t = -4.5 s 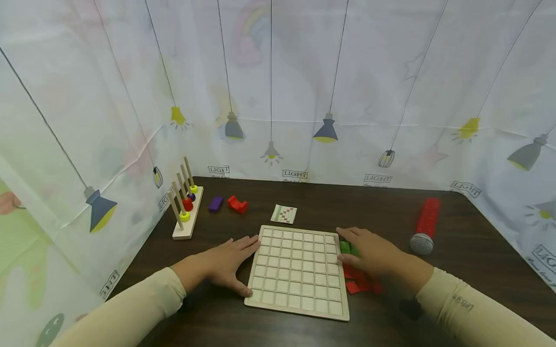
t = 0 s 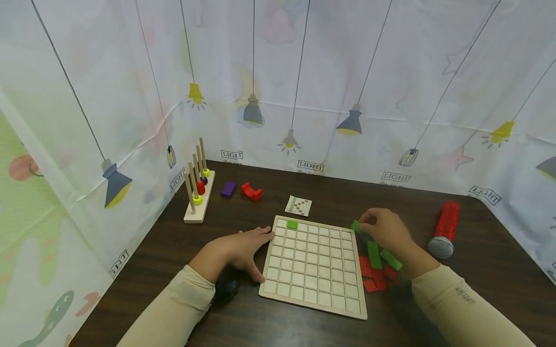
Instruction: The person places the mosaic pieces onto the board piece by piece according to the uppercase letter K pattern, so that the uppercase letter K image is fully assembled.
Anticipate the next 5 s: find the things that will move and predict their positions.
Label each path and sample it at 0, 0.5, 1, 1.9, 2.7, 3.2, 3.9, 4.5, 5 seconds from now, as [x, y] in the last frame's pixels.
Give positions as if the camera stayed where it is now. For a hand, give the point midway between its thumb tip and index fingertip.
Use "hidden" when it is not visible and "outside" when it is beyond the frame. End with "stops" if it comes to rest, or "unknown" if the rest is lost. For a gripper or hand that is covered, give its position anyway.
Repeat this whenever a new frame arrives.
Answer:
green square mosaic tile: [356, 227] [306, 228] [291, 232] stops
green square mosaic tile: [372, 246] [372, 246] [372, 246] [372, 246] [372, 246] [373, 246] [372, 233] [312, 234] [289, 241]
right hand: [365, 224] [318, 226] [302, 229] [305, 230] [366, 234] [379, 244] [379, 230] [324, 230] [301, 237]

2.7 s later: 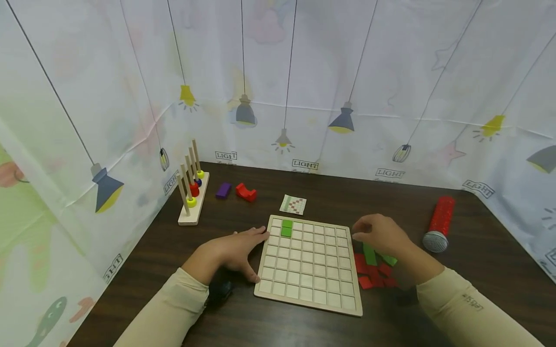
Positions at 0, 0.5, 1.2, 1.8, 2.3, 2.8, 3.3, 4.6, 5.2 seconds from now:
green square mosaic tile: [367, 247] [367, 243] [366, 230] [307, 232] [284, 240] stops
right hand: [360, 231] [374, 240] [373, 227] [318, 228] [296, 236] [294, 238] [301, 234] [376, 249] [379, 248]

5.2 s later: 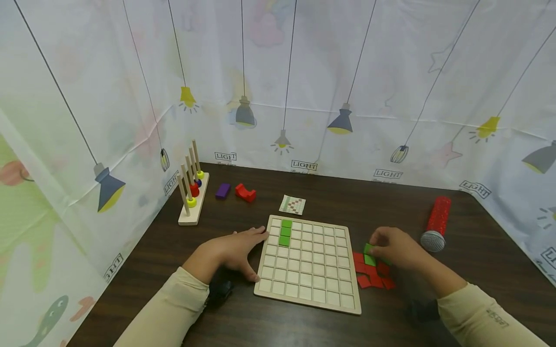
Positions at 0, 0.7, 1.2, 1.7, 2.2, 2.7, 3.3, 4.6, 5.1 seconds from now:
green square mosaic tile: [368, 249] [337, 235] [301, 242] [283, 249] stops
right hand: [377, 247] [347, 232] [313, 238] [294, 244] [293, 246] [292, 249] [309, 241] [386, 249] [385, 246]

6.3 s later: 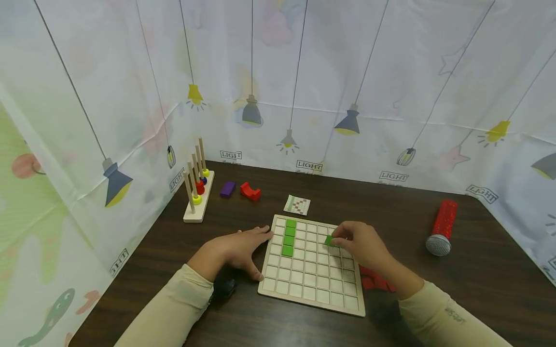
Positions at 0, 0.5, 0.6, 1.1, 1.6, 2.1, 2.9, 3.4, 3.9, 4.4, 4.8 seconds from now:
green square mosaic tile: [329, 241] [295, 253] [291, 255] [284, 262] stops
green square mosaic tile: [393, 263] [393, 263] [393, 263] [393, 263] [393, 263] [393, 263] [392, 262] [392, 261] [392, 257] [373, 243] [341, 245]
right hand: [340, 238] [308, 250] [304, 252] [296, 258] [295, 260] [298, 260] [368, 247] [399, 255] [399, 255] [381, 240] [350, 241]

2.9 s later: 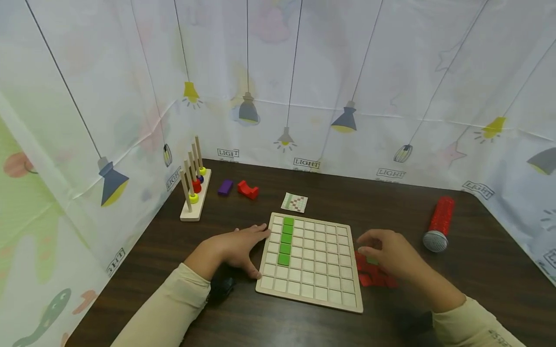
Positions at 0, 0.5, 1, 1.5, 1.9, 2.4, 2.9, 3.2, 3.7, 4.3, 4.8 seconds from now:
green square mosaic tile: [389, 258] [389, 257] [389, 254] [370, 240] [338, 242] [299, 254] [280, 270] stops
right hand: [365, 244] [396, 251] [395, 251] [378, 237] [347, 238] [309, 250] [290, 264] [289, 267] [289, 270] [289, 272] [296, 268]

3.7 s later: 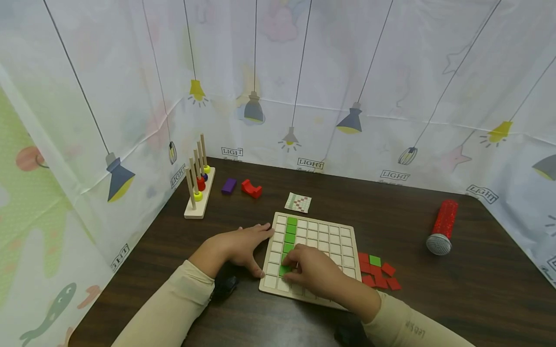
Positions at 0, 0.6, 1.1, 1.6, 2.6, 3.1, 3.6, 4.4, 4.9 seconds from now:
green square mosaic tile: [375, 260] [375, 260] [375, 260] [375, 260] [374, 260] [351, 250] [291, 275] [282, 284] [281, 284]
right hand: [292, 270] [292, 271] [299, 268] [355, 252] [380, 256] [360, 246] [303, 269] [294, 278] [294, 280]

